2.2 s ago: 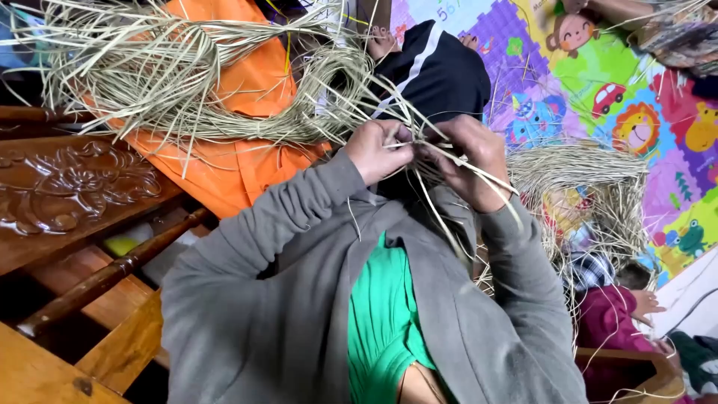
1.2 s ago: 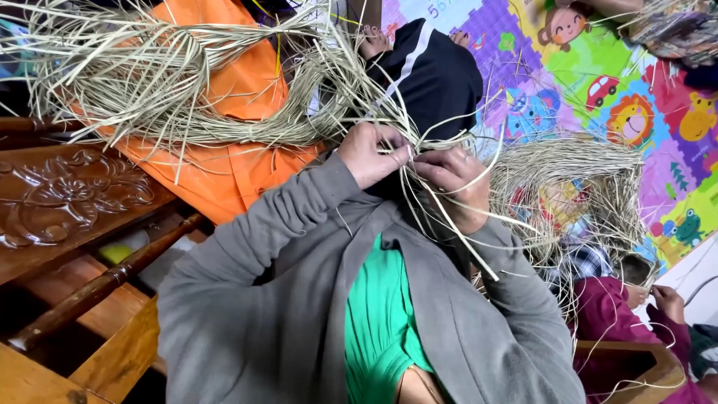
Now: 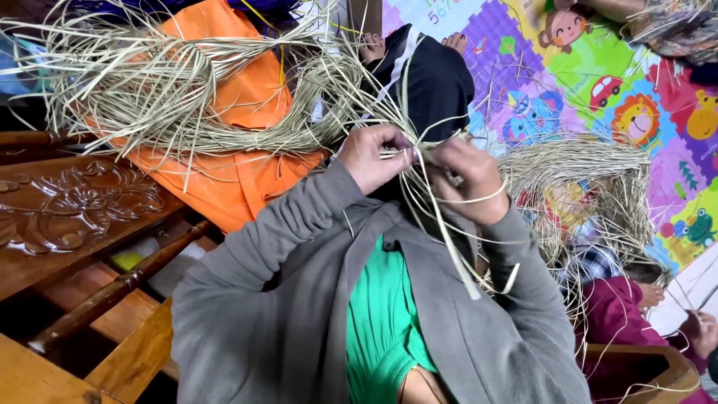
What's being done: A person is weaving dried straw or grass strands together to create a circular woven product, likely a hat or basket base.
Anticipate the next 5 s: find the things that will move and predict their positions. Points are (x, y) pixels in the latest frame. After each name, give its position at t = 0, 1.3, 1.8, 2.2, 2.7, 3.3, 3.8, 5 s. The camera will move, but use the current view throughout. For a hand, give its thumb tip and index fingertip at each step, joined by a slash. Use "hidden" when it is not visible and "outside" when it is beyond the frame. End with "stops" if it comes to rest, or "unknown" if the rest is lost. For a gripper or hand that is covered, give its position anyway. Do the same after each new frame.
small woven straw piece with radiating strands: (416, 148) (403, 148) (408, 144) (404, 147) (401, 153) (396, 164) (422, 131) (413, 139)
left hand: (407, 153)/(403, 154) outside (405, 147)/(405, 147) (373, 140)/(373, 143) (359, 152)/(354, 149) (353, 150)/(355, 152) (337, 161)/(338, 161) (342, 137)/(337, 124)
right hand: (428, 167)/(429, 165) (430, 185)/(438, 190) (465, 136)/(460, 137) (444, 132)/(443, 126) (414, 142)/(416, 134) (401, 152)/(405, 148) (430, 123)/(438, 117) (427, 132)/(431, 124)

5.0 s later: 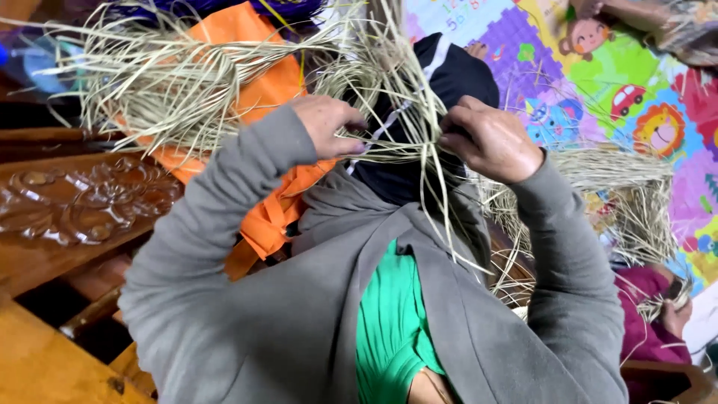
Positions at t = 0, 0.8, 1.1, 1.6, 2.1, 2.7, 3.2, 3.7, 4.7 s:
left hand: (359, 144)/(355, 131) (405, 144)/(402, 146) (408, 145)/(404, 149) (410, 148)/(403, 150) (412, 149)/(407, 149) (416, 151)/(411, 150) (416, 159)/(412, 153) (422, 150)/(416, 151) (418, 147)/(421, 148)
right hand: (444, 141)/(448, 134) (433, 143)/(435, 140) (430, 146)/(432, 141) (426, 165)/(427, 140) (425, 147)/(429, 140) (430, 152)/(422, 153) (427, 160)/(434, 143) (429, 155)/(430, 150) (434, 149)/(441, 147)

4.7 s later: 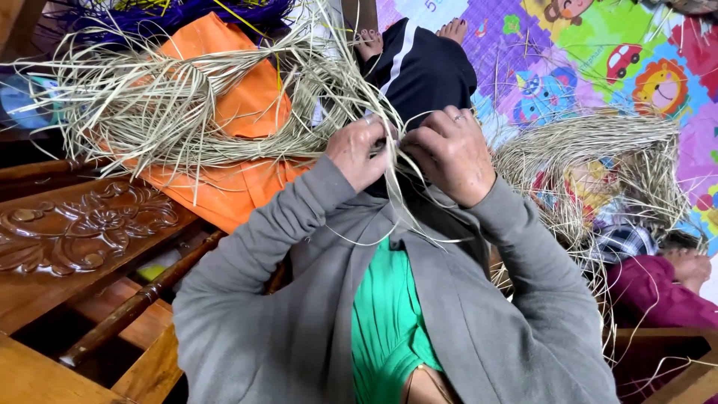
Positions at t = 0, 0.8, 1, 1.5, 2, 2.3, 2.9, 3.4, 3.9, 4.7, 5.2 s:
small woven straw piece with radiating strands: (396, 139) (396, 129) (383, 124) (387, 125) (380, 125) (382, 127) (386, 128) (389, 126) (410, 126) stops
left hand: (391, 141)/(394, 141) (400, 130)/(395, 138) (385, 128)/(381, 130) (387, 125)/(384, 136) (377, 123)/(376, 142) (381, 126)/(380, 139) (376, 122)/(373, 129) (369, 120)/(365, 128) (388, 120)/(375, 129) (488, 232)/(500, 223) (484, 222)/(469, 227)
right hand: (403, 141)/(410, 139) (427, 198)/(427, 195) (591, 147)/(609, 140) (560, 167)/(559, 164) (393, 151)/(397, 133) (397, 140)/(400, 136) (582, 122)/(587, 122) (663, 116)/(666, 113) (716, 119)/(714, 113) (512, 230)/(514, 222) (486, 221)/(490, 226)

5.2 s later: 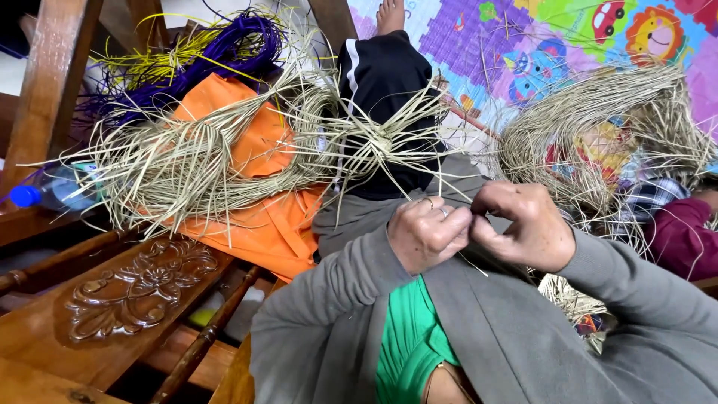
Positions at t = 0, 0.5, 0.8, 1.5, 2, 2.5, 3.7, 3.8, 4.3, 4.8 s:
small woven straw piece with radiating strands: (378, 145) (384, 149) (393, 144) (390, 152) (380, 142) (356, 143) (391, 129) (394, 127) (393, 124) (372, 137)
left hand: (469, 218)/(457, 225) (455, 211)/(466, 197) (436, 175)/(440, 168) (371, 189)/(377, 201) (213, 245)/(226, 228) (339, 150)/(336, 141) (321, 168)/(322, 165) (310, 172)/(311, 169) (305, 161)/(303, 152) (369, 149)/(368, 144)
right hand: (474, 216)/(479, 220) (482, 170)/(479, 170) (461, 164)/(451, 155) (444, 139)/(447, 140) (438, 103)/(436, 103) (377, 123)/(378, 118) (397, 119)/(397, 112) (403, 116)/(403, 109) (401, 121)/(408, 112) (381, 141)/(382, 134)

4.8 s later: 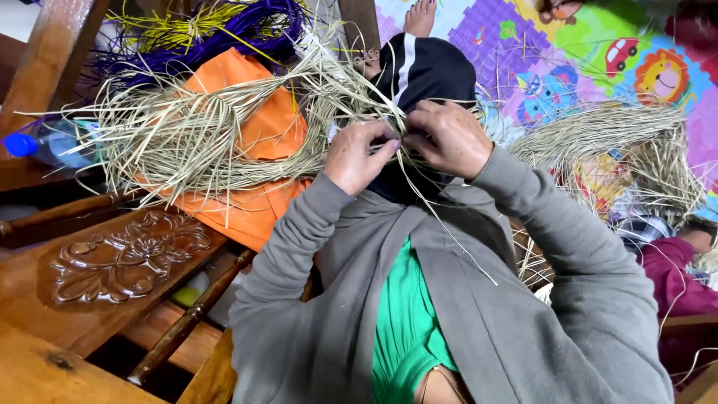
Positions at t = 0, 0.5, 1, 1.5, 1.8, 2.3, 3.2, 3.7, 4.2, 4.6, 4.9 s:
small woven straw piece with radiating strands: (401, 135) (407, 139) (410, 141) (412, 146) (408, 147) (406, 144) (411, 148) (416, 153) (407, 151) stops
left hand: (397, 146)/(396, 141) (402, 144)/(401, 143) (402, 146)/(399, 145) (400, 148)/(395, 149) (398, 150)/(395, 151) (398, 153)/(398, 152) (405, 153)/(406, 151) (408, 161)/(403, 154) (400, 151)/(396, 151) stops
right hand: (409, 140)/(411, 134) (418, 142)/(425, 137) (412, 153)/(427, 148) (524, 118)/(513, 119) (427, 148)/(423, 135) (410, 147)/(410, 146) (423, 144)/(412, 143) (437, 31)/(425, 23) (479, 46)/(470, 55) (413, 150)/(425, 143) (408, 167)/(414, 168)

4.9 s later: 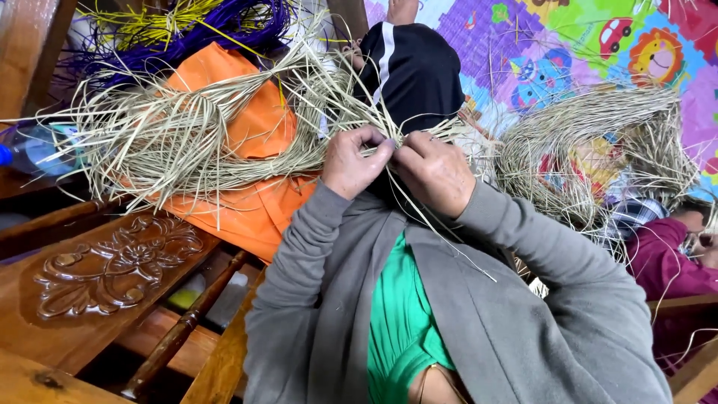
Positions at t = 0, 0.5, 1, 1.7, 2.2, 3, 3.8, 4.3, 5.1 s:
small woven straw piece with radiating strands: (395, 143) (394, 137) (362, 119) (379, 122) (388, 125) (399, 124) (403, 132) (402, 121) (395, 127)
left hand: (388, 143)/(385, 148) (391, 135)/(388, 144) (358, 118)/(356, 130) (378, 131)/(374, 136) (389, 137)/(381, 139) (404, 134)/(395, 145) (409, 151)/(404, 155) (407, 127)/(405, 140) (381, 134)/(365, 131)
right hand: (399, 162)/(405, 164) (401, 167)/(405, 158) (555, 132)/(551, 133) (562, 115)/(565, 90) (394, 162)/(394, 155) (420, 114)/(425, 114) (341, 246)/(339, 242) (392, 182)/(417, 140) (400, 174)/(406, 145)

